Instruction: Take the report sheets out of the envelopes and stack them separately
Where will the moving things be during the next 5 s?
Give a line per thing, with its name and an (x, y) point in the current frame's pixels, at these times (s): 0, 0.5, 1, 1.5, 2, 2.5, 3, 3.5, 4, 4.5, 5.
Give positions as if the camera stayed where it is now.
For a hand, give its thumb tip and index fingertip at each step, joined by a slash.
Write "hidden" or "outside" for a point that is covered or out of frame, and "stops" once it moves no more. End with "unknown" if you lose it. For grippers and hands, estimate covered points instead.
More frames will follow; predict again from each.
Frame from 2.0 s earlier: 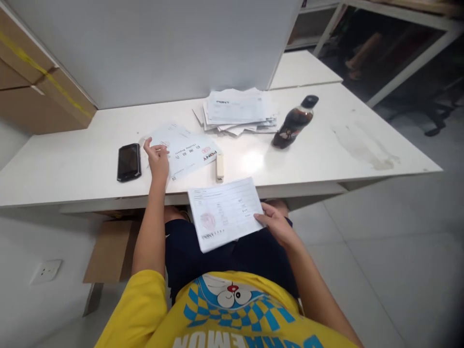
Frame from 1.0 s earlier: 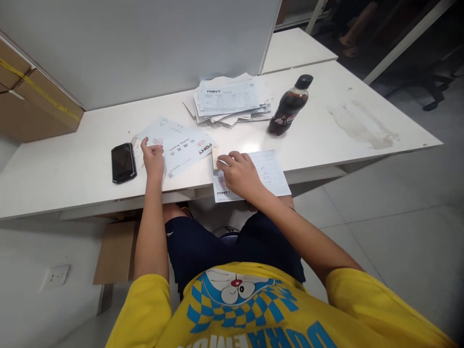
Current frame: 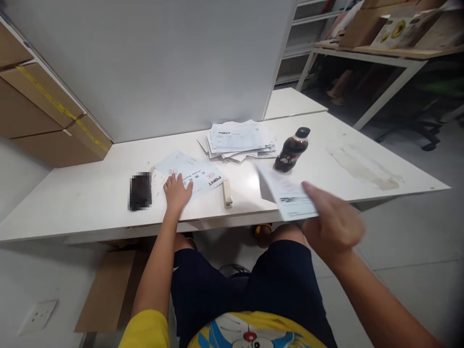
cream stapler: (227, 192) (227, 192) (227, 192) (227, 192) (227, 192) (243, 186) (249, 182) stops
report sheets with table and red stamp: (289, 193) (235, 140) stops
PONY Testing Report cover sheet set: (194, 177) (194, 177) (187, 186) (184, 190) (182, 191) (202, 197) (214, 212) (217, 210) (200, 206) (200, 210) (213, 201)
left hand: (190, 182)/(182, 174) (185, 181)/(179, 174) (169, 183)/(168, 176) (154, 212)/(151, 205) (184, 220)/(181, 217) (194, 199)/(184, 185) (203, 214)/(193, 197) (174, 209)/(170, 203) (165, 236)/(152, 233) (195, 222)/(199, 229) (177, 215)/(169, 210)
right hand: (305, 208)/(297, 189) (231, 152)/(228, 145) (190, 183)/(185, 172) (193, 192)/(182, 183) (194, 189)/(189, 180) (244, 190)/(238, 178) (251, 222)/(247, 222) (244, 234)/(237, 238) (220, 223)/(212, 230) (225, 225)/(223, 222) (233, 214)/(234, 205)

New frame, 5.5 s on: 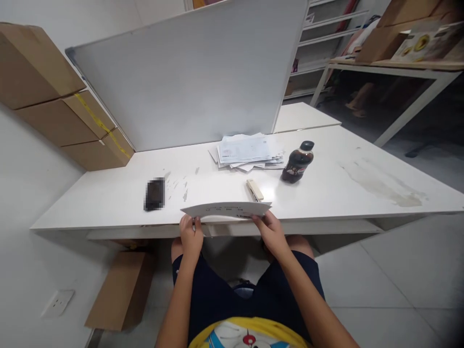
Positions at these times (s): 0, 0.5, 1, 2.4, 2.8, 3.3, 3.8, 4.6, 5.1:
messy pile of report papers: (246, 154) (246, 154) (246, 154) (246, 154) (246, 154) (246, 154) (241, 151) (244, 151) (212, 166)
PONY Testing Report cover sheet set: (226, 209) (281, 225) (272, 220) (250, 113) (244, 148) (243, 148) (242, 148) (244, 147) (209, 163)
left hand: (197, 218)/(200, 224) (252, 237)/(245, 231) (257, 224)/(251, 223) (210, 183)/(203, 171) (208, 186)/(203, 176) (209, 188)/(208, 181) (208, 188)/(208, 181) (208, 188)/(208, 182) (204, 191)/(205, 187)
right hand: (254, 215)/(250, 208) (315, 231)/(315, 214) (268, 195)/(262, 197) (245, 153)/(237, 143) (240, 166)/(242, 149) (244, 166)/(241, 151) (244, 170)/(239, 156) (248, 159)/(244, 148) (214, 172)/(210, 167)

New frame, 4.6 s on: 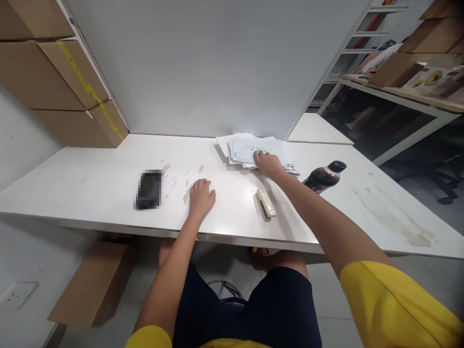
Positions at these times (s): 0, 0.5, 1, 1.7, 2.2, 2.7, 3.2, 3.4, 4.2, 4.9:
cream stapler: (266, 203) (266, 203) (266, 203) (262, 197) (256, 196) stops
dark cola bottle: (323, 178) (323, 178) (323, 178) (323, 178) (323, 178) (321, 177) (315, 150) (313, 143) (310, 143) (308, 144)
black smartphone: (149, 189) (149, 189) (134, 187) (121, 190) stops
messy pile of report papers: (256, 154) (220, 165) (186, 174) stops
PONY Testing Report cover sheet set: (256, 149) (216, 161) (179, 170) stops
left hand: (213, 190)/(213, 183) (209, 193)/(209, 188) (145, 205)/(147, 192) (199, 195)/(200, 180) (199, 188)/(199, 175) stops
right hand: (259, 163)/(256, 151) (221, 173)/(217, 166) (181, 184)/(177, 174) (266, 210)/(267, 197) (265, 209)/(264, 196) (306, 181)/(330, 174) (301, 159)/(315, 156) (298, 151)/(312, 147) stops

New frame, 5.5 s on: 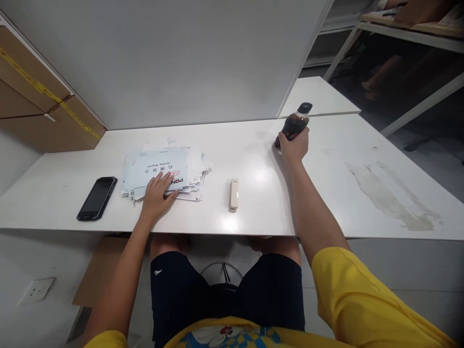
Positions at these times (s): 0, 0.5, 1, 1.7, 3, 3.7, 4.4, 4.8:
PONY Testing Report cover sheet set: (157, 171) (157, 174) (208, 223) (228, 223) (265, 204) (268, 234) (255, 231) (257, 226)
left hand: (176, 191)/(175, 176) (172, 192)/(175, 181) (227, 263)/(244, 256) (184, 202)/(189, 194) (222, 219)/(214, 202) (207, 246)/(214, 236) (240, 188)/(244, 184) (241, 189)/(247, 190)
right hand: (280, 135)/(296, 127) (282, 145)/(305, 137) (231, 236)/(232, 218) (251, 224)/(249, 218) (286, 217)/(283, 218) (294, 250)/(289, 241) (284, 247)/(281, 237) (291, 241)/(288, 236)

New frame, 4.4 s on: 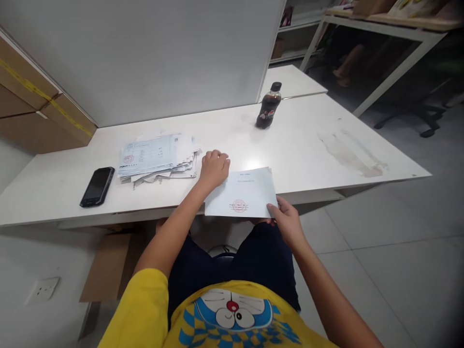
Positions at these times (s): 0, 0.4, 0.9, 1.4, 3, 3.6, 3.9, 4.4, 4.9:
report sheets with table and red stamp: (149, 155) (149, 155) (146, 156) (150, 175) (242, 205) (250, 203) (253, 192) (270, 178) (303, 163)
PONY Testing Report cover sheet set: (242, 193) (241, 192) (301, 163) (313, 171) (313, 171) (313, 171) (313, 171) (313, 171) hidden
left hand: (227, 160)/(230, 159) (229, 164)/(234, 165) (190, 158)/(184, 149) (176, 195)/(185, 178) (209, 188)/(212, 175) (224, 187)/(230, 173) (222, 185)/(230, 176) (219, 188)/(229, 175) (221, 190)/(230, 174)
right hand: (267, 202)/(265, 198) (272, 197)/(271, 196) (331, 167)/(327, 165) (284, 199)/(277, 194) (266, 198)/(266, 176) (283, 196)/(277, 187) (284, 189)/(279, 180) (304, 177)/(298, 165) (330, 164)/(323, 160)

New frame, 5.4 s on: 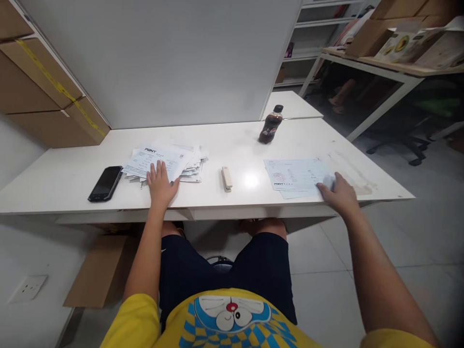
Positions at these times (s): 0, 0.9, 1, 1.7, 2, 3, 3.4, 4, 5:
PONY report sheets with results table: (158, 161) (235, 209) (240, 206) (230, 188) (238, 217) (259, 202) (304, 175) (304, 174) (304, 179)
left hand: (180, 179)/(171, 164) (199, 218)/(181, 193) (198, 212)/(185, 187) (202, 195)/(200, 190) (183, 195)/(184, 193) (232, 196)/(236, 183) (240, 195)/(240, 175) (294, 192)/(280, 170) (157, 180)/(158, 173)
right hand: (319, 184)/(327, 177) (262, 210)/(259, 208) (267, 204)/(264, 202) (248, 198)/(249, 191) (261, 219)/(260, 208) (278, 204)/(278, 206) (327, 176)/(327, 179) unknown

